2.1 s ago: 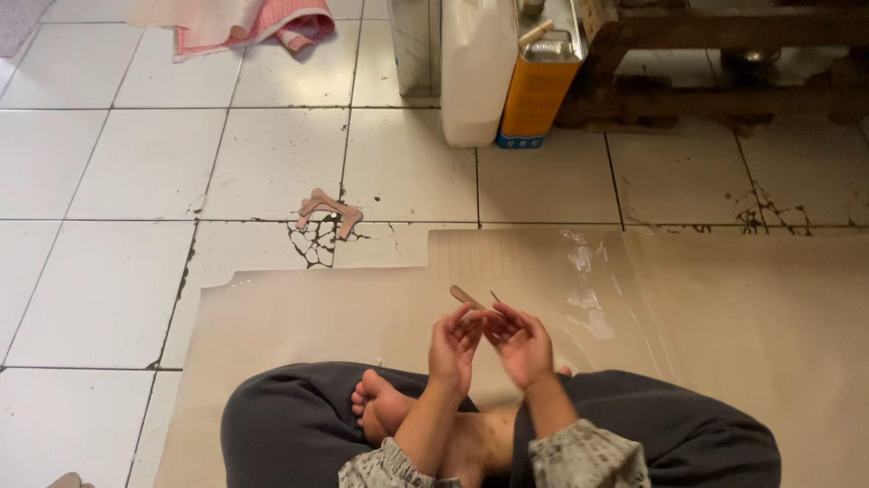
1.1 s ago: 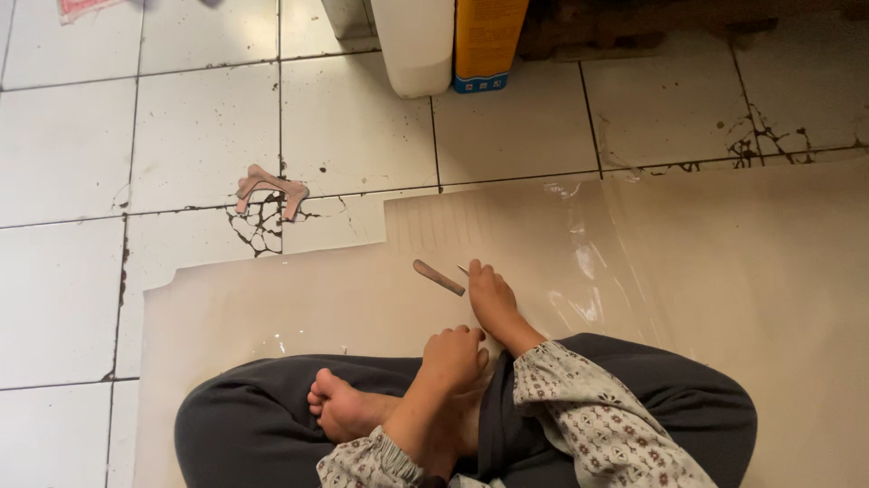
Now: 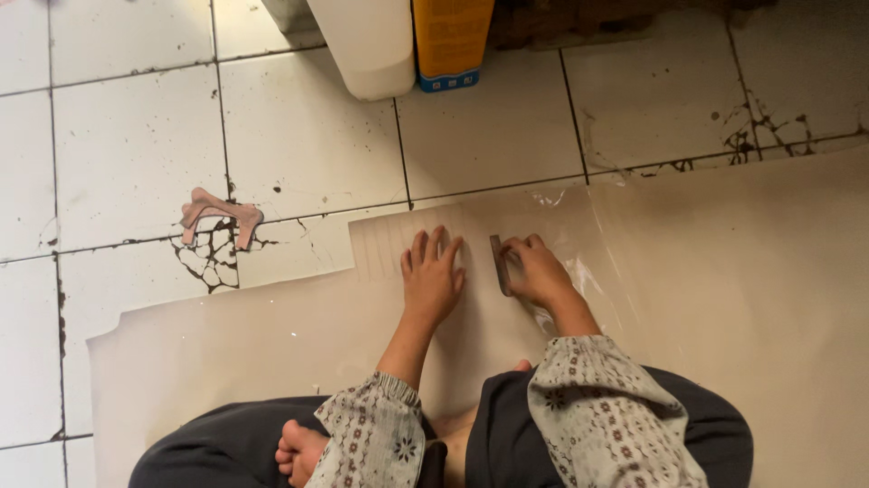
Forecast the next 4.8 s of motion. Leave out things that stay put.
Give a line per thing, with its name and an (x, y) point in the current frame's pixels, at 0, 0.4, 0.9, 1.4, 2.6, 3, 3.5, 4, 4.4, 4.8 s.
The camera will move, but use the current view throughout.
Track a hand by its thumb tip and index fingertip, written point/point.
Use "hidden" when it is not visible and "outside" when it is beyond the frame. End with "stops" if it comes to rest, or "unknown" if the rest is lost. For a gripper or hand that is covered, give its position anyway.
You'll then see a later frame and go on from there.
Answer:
brown strip template with a rounded end: (500, 264) (493, 255) (477, 235) stops
left hand: (460, 274)/(457, 240) (460, 269)/(458, 238) (465, 271)/(469, 241) (463, 274)/(469, 241) (504, 293)/(477, 248) (512, 298)/(508, 300) (510, 291)/(502, 270) (491, 288)/(486, 249) (480, 268)/(490, 253) (475, 269)/(488, 250)
right hand: (505, 277)/(505, 247) (503, 289)/(495, 245) (489, 267)/(481, 228) (487, 266)/(480, 228) (508, 221)/(506, 227) (488, 245)/(485, 248) (483, 219)/(480, 219) (486, 200)/(484, 202) (499, 241)/(498, 239) (495, 256)/(492, 253)

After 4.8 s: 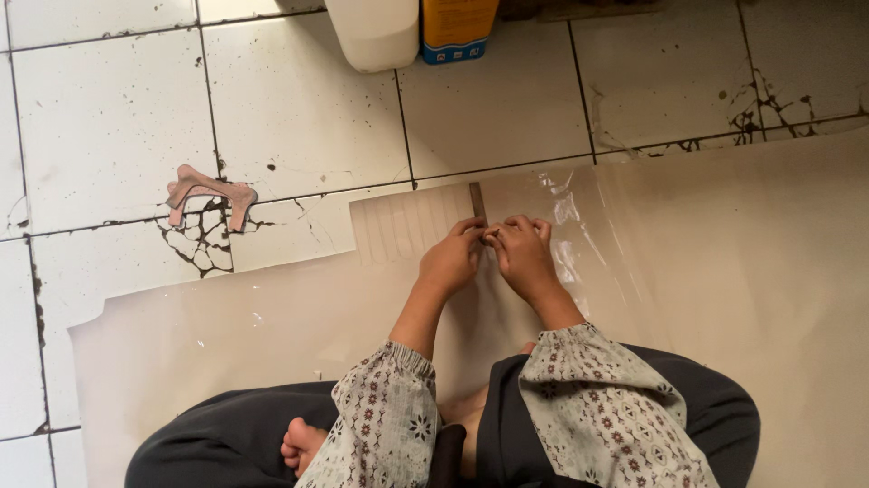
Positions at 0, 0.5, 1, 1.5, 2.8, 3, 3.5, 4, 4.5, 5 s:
brown strip template with a rounded end: (479, 213) (486, 214) (491, 219) (490, 215) (489, 214) (491, 214) (491, 210) (491, 211) (489, 212) (498, 211)
thin marking pen: (493, 233) hidden hidden hidden hidden hidden hidden (505, 219) (506, 238) (502, 222)
left hand: (472, 254)/(485, 234) (462, 242)/(470, 210) (476, 252)/(486, 217) (473, 253)/(485, 214) (509, 273)/(500, 228) (514, 278)/(498, 241) (508, 265)/(490, 225) (492, 259)/(494, 227) (481, 252)/(492, 232) (473, 238)/(481, 217)
right hand: (493, 240)/(489, 236) (494, 226)/(494, 216) (506, 241)/(498, 203) (499, 240)/(493, 200) (507, 222)/(501, 227) (503, 235)/(498, 233) (493, 174)/(489, 177) (510, 219)/(508, 217) (518, 233)/(512, 234) (502, 218)/(507, 217)

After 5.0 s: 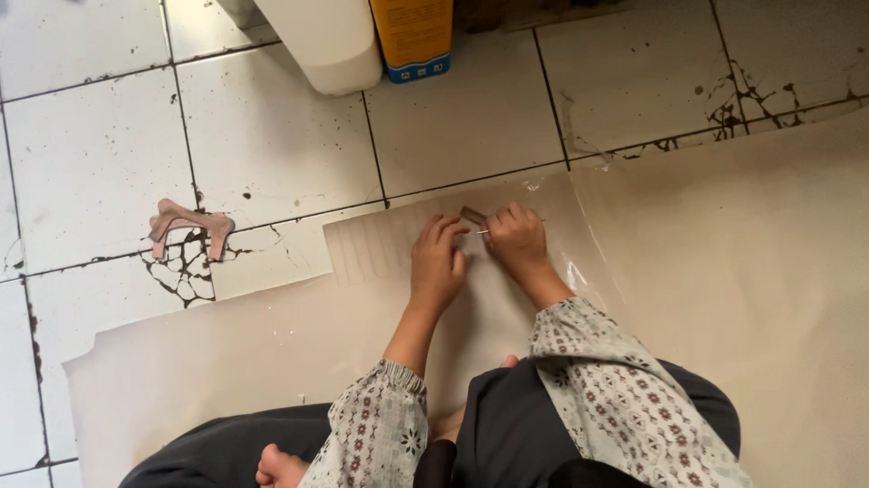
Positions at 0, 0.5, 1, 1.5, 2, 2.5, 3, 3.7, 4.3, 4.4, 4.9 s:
left hand: (456, 250)/(462, 230) (465, 260)/(476, 229) (462, 260)/(473, 226) (461, 262)/(471, 224) (460, 262)/(471, 224) (488, 264)/(482, 239) (511, 285)/(504, 283) (484, 277)/(484, 238) (478, 274)/(485, 235) (477, 273)/(487, 239) (470, 263)/(483, 243)
right hand: (485, 228)/(491, 226) (493, 246)/(483, 207) (494, 243)/(480, 206) (491, 242)/(479, 204) (491, 242)/(479, 205) (495, 216)/(498, 213) (485, 234)/(485, 238) (482, 191)/(479, 189) (490, 198)/(487, 197) (494, 213)/(491, 211) (495, 246)/(492, 243)

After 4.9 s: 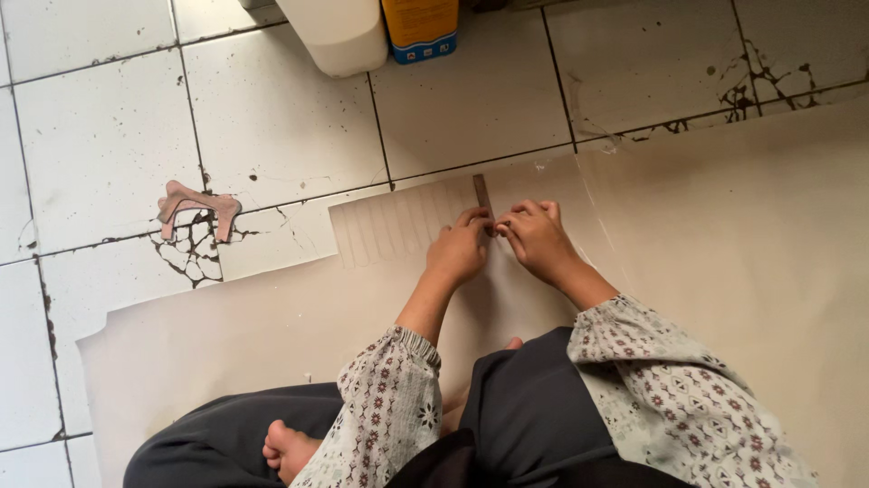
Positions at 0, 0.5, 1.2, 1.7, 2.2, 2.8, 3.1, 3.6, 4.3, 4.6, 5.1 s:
brown strip template with a rounded end: (483, 203) (487, 211) (498, 207) (497, 205) (494, 203) (494, 204) (495, 205) (495, 202) (495, 203) (494, 203) (512, 189)
left hand: (476, 247)/(490, 227) (473, 230)/(468, 195) (488, 234)/(489, 200) (486, 234)/(487, 200) (496, 246)/(500, 214) (523, 262)/(510, 247) (522, 256)/(506, 230) (503, 259)/(498, 218) (487, 248)/(501, 218) (488, 241)/(499, 225) (490, 235)/(487, 205)
right hand: (502, 230)/(499, 227) (501, 213)/(498, 206) (508, 223)/(499, 185) (507, 222)/(498, 183) (513, 209)/(508, 184) (504, 222)/(504, 226) (498, 197)/(497, 198) (497, 174)/(495, 174) (522, 222)/(516, 228) (529, 202)/(526, 205) (514, 199)/(519, 200)

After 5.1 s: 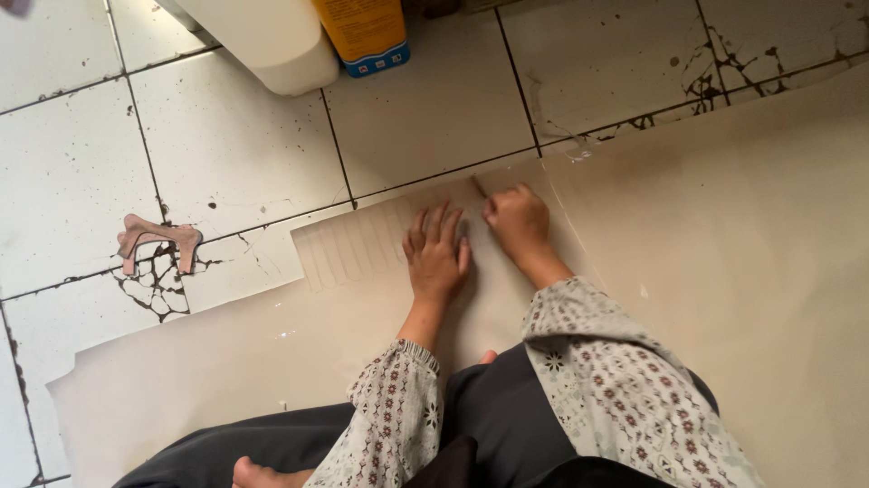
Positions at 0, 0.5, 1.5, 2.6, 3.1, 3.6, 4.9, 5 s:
left hand: (463, 243)/(457, 214) (469, 242)/(471, 210) (486, 263)/(486, 227) (490, 266)/(487, 224) (488, 256)/(490, 226) (476, 251)/(484, 231) (475, 242)/(483, 209) (475, 242)/(483, 209)
right hand: (486, 205)/(492, 205) (493, 235)/(480, 194) (496, 234)/(480, 195) (477, 175)/(474, 176) (493, 188)/(490, 191) (497, 231)/(494, 231) (501, 227)/(491, 188) (501, 226)/(491, 187)

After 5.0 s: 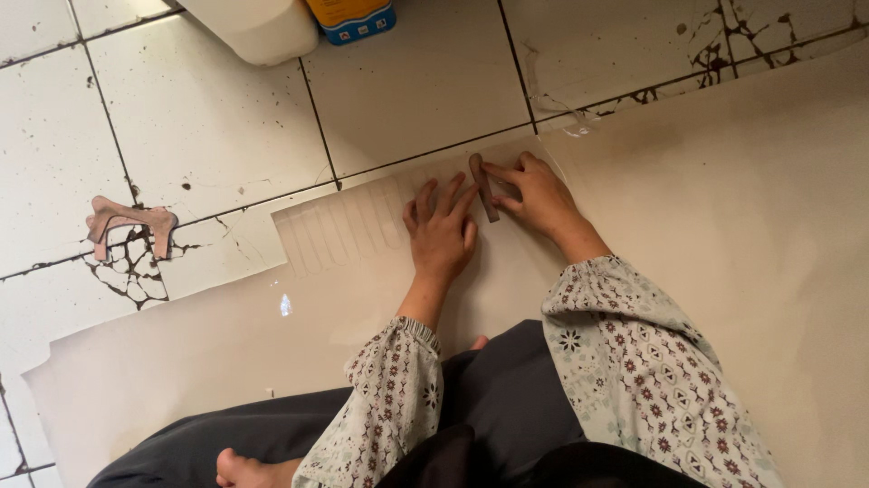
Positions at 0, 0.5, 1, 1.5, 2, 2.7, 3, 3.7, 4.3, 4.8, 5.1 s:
left hand: (466, 222)/(474, 187) (464, 222)/(473, 188) (499, 244)/(492, 210) (507, 250)/(504, 252) (497, 241)/(486, 202) (474, 225)/(486, 208) (474, 222)/(485, 212) (478, 215)/(483, 181) (475, 217)/(484, 183) (475, 218)/(485, 183) (477, 231)/(491, 190)
right hand: (493, 205)/(483, 164) (491, 205)/(483, 164) (509, 158)/(509, 160) (487, 203)/(491, 207) (483, 148)/(481, 150) (510, 209)/(504, 215) (516, 180)/(515, 193) (507, 189)/(510, 174) (506, 206)/(495, 165) stops

